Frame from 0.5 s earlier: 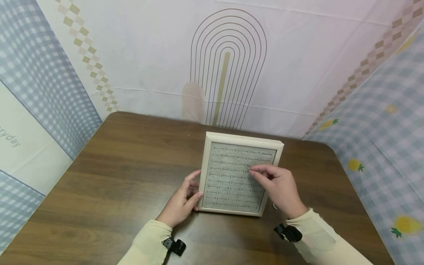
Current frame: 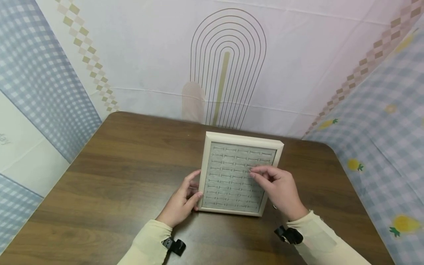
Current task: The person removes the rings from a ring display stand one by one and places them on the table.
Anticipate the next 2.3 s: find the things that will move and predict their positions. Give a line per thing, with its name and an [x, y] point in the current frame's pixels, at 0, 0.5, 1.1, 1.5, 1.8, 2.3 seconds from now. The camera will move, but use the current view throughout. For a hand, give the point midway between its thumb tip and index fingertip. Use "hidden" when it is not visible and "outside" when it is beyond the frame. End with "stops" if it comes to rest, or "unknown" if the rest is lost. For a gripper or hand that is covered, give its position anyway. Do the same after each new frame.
silver ring: [251, 170] [258, 174] [275, 184] [281, 195] [281, 204] [284, 206]
right hand: [253, 174] [258, 179] [275, 189] [282, 198] [282, 206] [284, 208]

